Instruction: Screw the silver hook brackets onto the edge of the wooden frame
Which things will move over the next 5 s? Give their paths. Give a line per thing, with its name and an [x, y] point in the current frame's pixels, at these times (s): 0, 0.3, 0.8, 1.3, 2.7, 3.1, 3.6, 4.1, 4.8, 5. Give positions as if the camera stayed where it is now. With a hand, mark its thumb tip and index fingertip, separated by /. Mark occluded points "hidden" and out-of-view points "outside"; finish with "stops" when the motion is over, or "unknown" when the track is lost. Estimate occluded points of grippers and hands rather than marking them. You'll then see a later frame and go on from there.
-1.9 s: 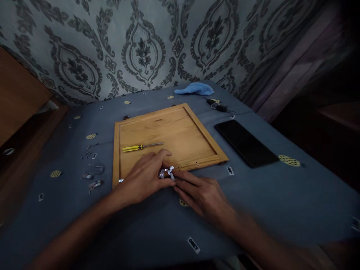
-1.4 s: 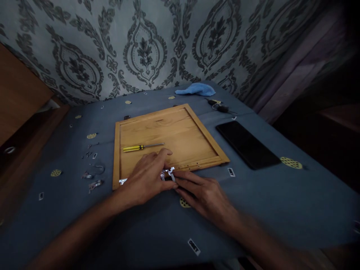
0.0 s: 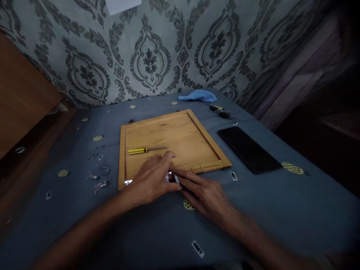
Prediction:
yellow-handled screwdriver: [146, 150] [146, 150] [146, 148] [151, 151] [164, 157] [166, 158] [167, 158] [174, 156] stops
left hand: [179, 188]/[177, 160] [143, 151]/[146, 146] [138, 153]/[135, 151] [157, 148]/[150, 146] [168, 152]/[164, 150] [169, 154]/[166, 151] [166, 154]/[169, 141] [178, 153]/[181, 138] stops

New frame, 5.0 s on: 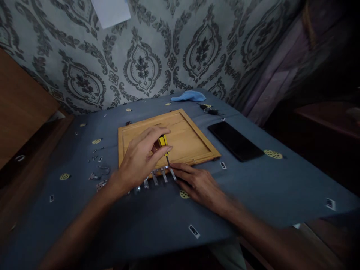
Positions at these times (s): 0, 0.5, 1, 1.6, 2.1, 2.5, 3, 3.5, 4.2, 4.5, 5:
left hand: [167, 144]/[172, 133] [168, 146]/[173, 134] [168, 148]/[175, 137] [169, 146]/[175, 137] [166, 147]/[170, 132] [161, 143]/[165, 130] [164, 144]/[169, 132] [163, 142]/[171, 136] stops

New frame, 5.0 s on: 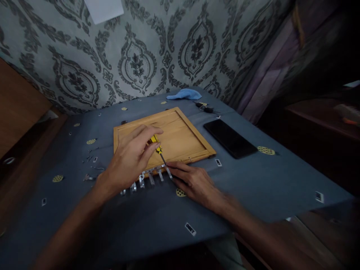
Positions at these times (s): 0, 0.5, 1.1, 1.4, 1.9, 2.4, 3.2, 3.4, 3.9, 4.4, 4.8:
left hand: [156, 141]/[163, 135] [155, 141]/[162, 134] [155, 142]/[163, 136] [157, 142]/[165, 137] [159, 144]/[164, 130] [161, 146]/[169, 134] [162, 147]/[169, 136] stops
right hand: [173, 176]/[160, 168] [174, 176]/[160, 168] [174, 176]/[161, 169] [173, 176]/[160, 169] [173, 177]/[160, 168] [173, 176]/[160, 169] [173, 174]/[163, 173] [173, 174]/[161, 172] [175, 177]/[162, 171] [167, 180]/[163, 172] [170, 178]/[162, 173]

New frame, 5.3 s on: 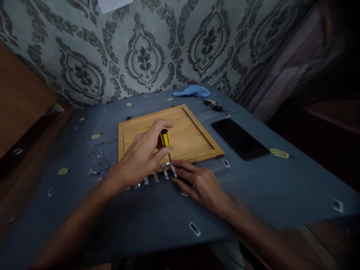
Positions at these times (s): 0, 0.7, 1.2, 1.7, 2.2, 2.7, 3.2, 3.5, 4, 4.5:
yellow-handled screwdriver: [168, 146] [166, 146] [166, 146] [168, 147] [167, 147] [162, 142] [166, 147] stops
left hand: [167, 146]/[173, 128] [168, 145]/[177, 132] [168, 146]/[176, 130] [169, 148]/[179, 131] [170, 148]/[178, 128] [164, 142]/[171, 117] [168, 146]/[175, 123] [167, 146]/[176, 124] [169, 146]/[177, 124] [168, 148]/[179, 129]

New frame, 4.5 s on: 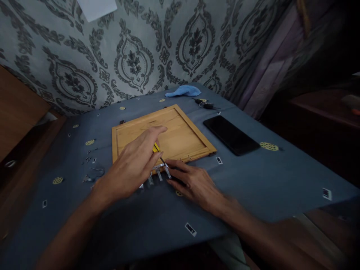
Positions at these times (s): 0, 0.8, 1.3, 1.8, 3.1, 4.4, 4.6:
left hand: [157, 150]/[166, 130] [160, 152]/[172, 138] [155, 149]/[166, 137] [156, 147]/[160, 136] [159, 147]/[163, 133] [156, 149]/[165, 133] [159, 151]/[170, 135]

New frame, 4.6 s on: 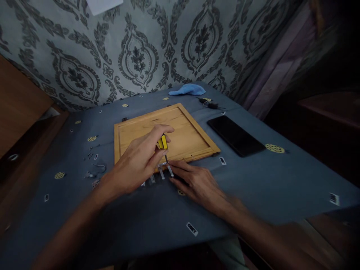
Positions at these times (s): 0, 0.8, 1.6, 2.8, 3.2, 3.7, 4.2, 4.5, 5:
yellow-handled screwdriver: [164, 148] [163, 148] [164, 145] [160, 138] [163, 145] stops
left hand: [163, 149]/[175, 133] [164, 146]/[170, 130] [168, 143]/[171, 127] [161, 137]/[163, 119] [162, 144]/[169, 129] [166, 145]/[171, 128] [166, 143]/[170, 129] [164, 144]/[171, 131] [164, 145]/[174, 131]

